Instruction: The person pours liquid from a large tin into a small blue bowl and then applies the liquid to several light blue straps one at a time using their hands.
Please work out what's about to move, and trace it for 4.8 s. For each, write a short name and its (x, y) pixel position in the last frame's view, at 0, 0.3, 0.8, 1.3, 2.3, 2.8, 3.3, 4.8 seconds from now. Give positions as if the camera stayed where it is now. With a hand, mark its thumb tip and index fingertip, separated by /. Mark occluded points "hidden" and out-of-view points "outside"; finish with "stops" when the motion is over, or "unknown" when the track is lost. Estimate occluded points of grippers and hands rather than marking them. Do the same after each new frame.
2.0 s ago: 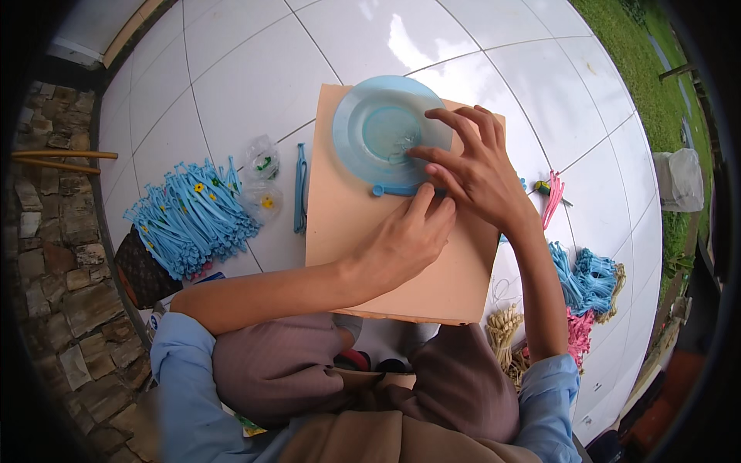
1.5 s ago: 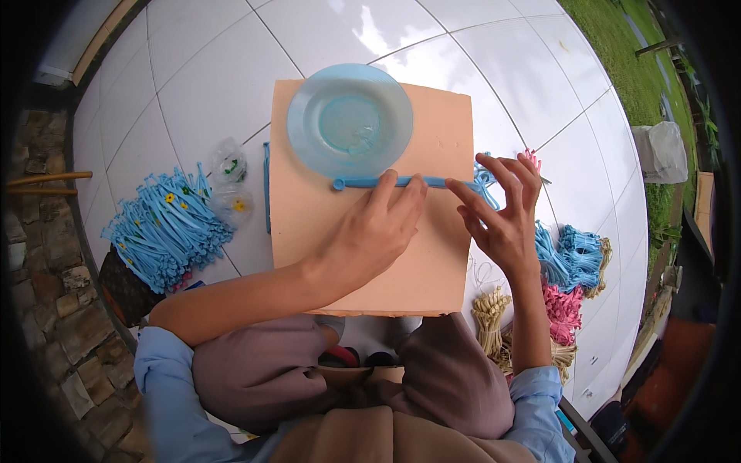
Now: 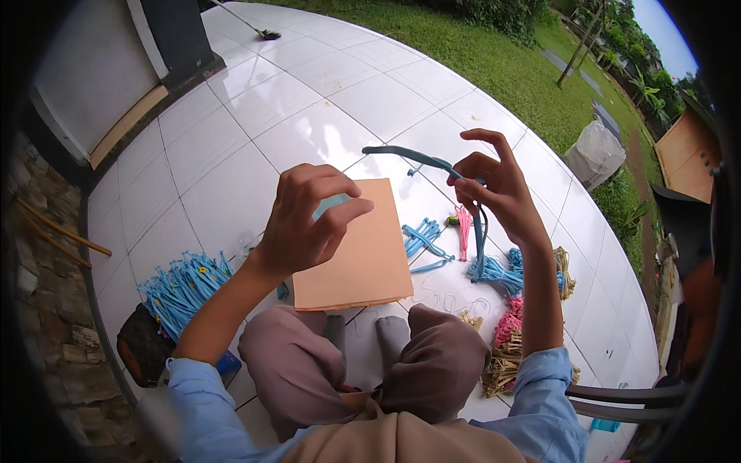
light blue strap pair: (456, 174) (413, 165) (383, 184) (418, 235) (401, 236) stops
left hand: (347, 209)/(368, 205) (400, 209)/(426, 226) (412, 186)/(395, 167) (386, 182)/(404, 186) (342, 251)/(364, 242) (341, 250)/(364, 239) (354, 258)/(374, 235) (359, 264)/(368, 239)
right hand: (455, 182)/(462, 137) (401, 111)/(396, 99) (472, 201)/(468, 106) (479, 183)/(438, 166) (407, 237)/(420, 189) (406, 231)/(417, 190) (404, 231)/(413, 186) (416, 234)/(392, 226)

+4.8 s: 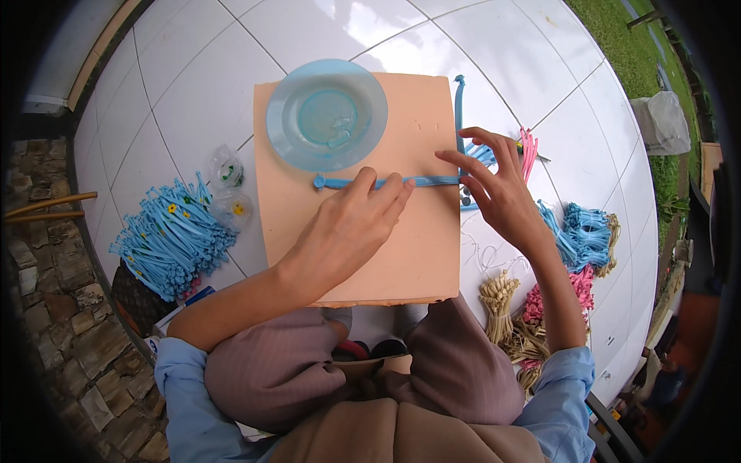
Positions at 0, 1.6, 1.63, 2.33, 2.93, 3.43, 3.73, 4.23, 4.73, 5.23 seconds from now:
light blue strap pair: (452, 181) (142, 260) (154, 249) (272, 187) hidden hidden hidden hidden hidden hidden
light blue strap pair: (470, 208) (470, 208) (470, 208) (470, 208) (470, 208) (470, 208) (455, 205) (519, 204) (623, 409) (328, 410)
left hand: (379, 220)/(400, 182) (107, 224)/(122, 221) (125, 213)/(139, 213) (262, 196)/(268, 186) (131, 138)/(194, 99) (489, 225)/(485, 207) (448, 214)/(426, 201) (505, 216)/(496, 212) (588, 402)/(598, 339) (303, 358)/(352, 327)
right hand: (478, 181)/(443, 163) (165, 262)/(174, 204) (177, 260)/(190, 204) (280, 216)/(289, 183) (335, 90)/(354, 4) (497, 204)/(497, 189) (474, 214)/(476, 194) (520, 223)/(540, 205) (628, 399)/(690, 310) outside/(656, 311)

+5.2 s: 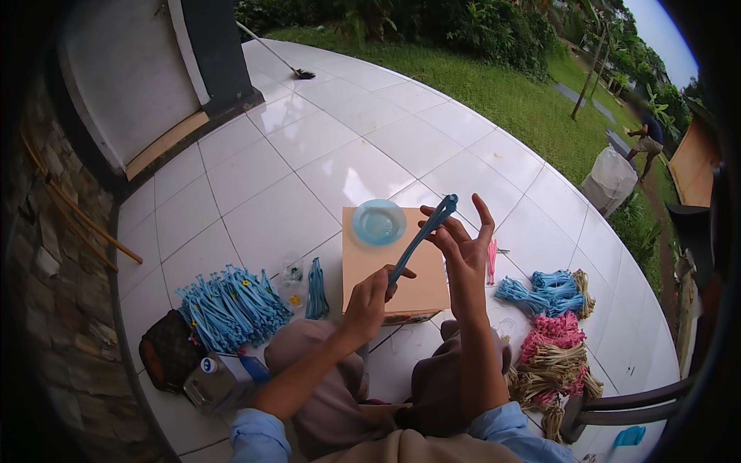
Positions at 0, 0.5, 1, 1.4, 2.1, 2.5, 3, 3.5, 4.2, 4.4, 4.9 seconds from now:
light blue strap pair: (405, 257) (380, 257) (378, 266) (369, 267) (387, 273) (390, 275) (482, 220) (452, 249) (442, 246) stops
left hand: (388, 270)/(403, 275) (377, 272)/(372, 259) (378, 271)/(366, 267) (377, 267)/(353, 273) (400, 271)/(391, 279) (374, 256)/(379, 259) (349, 234)/(333, 210) (420, 256)/(422, 245) (398, 262)/(413, 249) stops
right hand: (438, 229)/(470, 196) (452, 229)/(471, 201) (464, 232)/(488, 210) (442, 243)/(467, 211) (411, 254)/(423, 227) (422, 247)/(408, 232) (465, 197)/(466, 184) (441, 257)/(438, 241) (444, 255)/(442, 235) (443, 255)/(442, 237) (439, 265)/(448, 243)

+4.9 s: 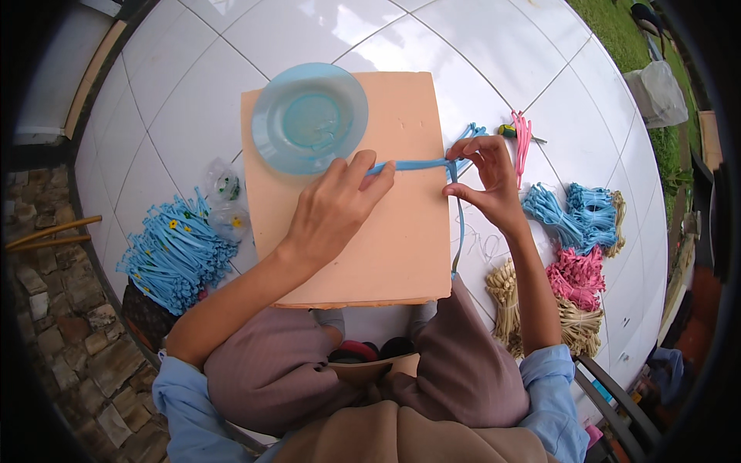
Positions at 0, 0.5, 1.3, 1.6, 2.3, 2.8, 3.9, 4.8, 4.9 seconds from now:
light blue strap pair: (447, 164) (443, 164) (434, 163) (418, 163) (414, 165) (439, 159) stops
right hand: (442, 193)/(463, 149) (438, 195)/(453, 157) (453, 184)/(418, 161) (418, 150)/(407, 113) (368, 128)/(346, 117) (453, 187)/(427, 168) (465, 168)/(449, 136) (471, 170)/(425, 161) (473, 166)/(435, 149)

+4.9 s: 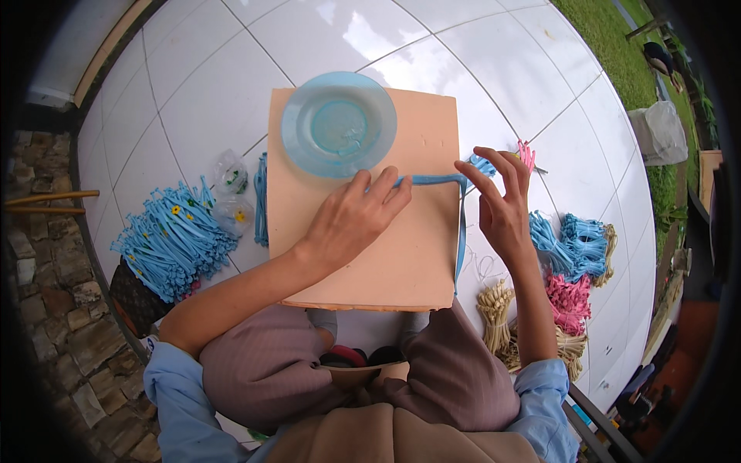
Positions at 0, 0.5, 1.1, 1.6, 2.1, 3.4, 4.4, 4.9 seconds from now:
light blue strap pair: (456, 179) (494, 214) (458, 302) (399, 343) (311, 245) (572, 204) (507, 243) (508, 231)
left hand: (376, 202)/(402, 180) (407, 225)/(426, 211) (373, 280)/(370, 266) (227, 354)/(245, 453) (309, 256)/(275, 246) (255, 159)/(275, 163) (369, 258)/(363, 191) (365, 224)/(361, 211)
right hand: (482, 189)/(451, 169) (504, 216)/(520, 195) (492, 297)/(494, 279) (426, 354)/(465, 157) (358, 286)/(399, 85) (581, 189)/(549, 147) (519, 241)/(515, 198) (521, 215)/(520, 163)

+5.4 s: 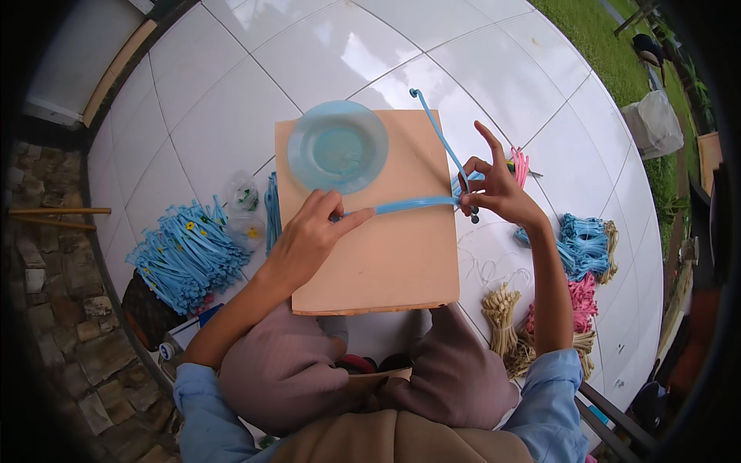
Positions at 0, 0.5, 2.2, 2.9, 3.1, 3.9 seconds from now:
left hand: (340, 229)/(367, 211) (342, 225)/(380, 206) (396, 229)/(415, 197) (399, 214)/(421, 202) (398, 216)/(420, 204) (397, 218)/(414, 204)
right hand: (461, 200)/(475, 126) (456, 194)/(469, 131) (462, 175)/(488, 136) (459, 184)/(480, 133) (458, 180)/(479, 136) (461, 192)/(446, 165)

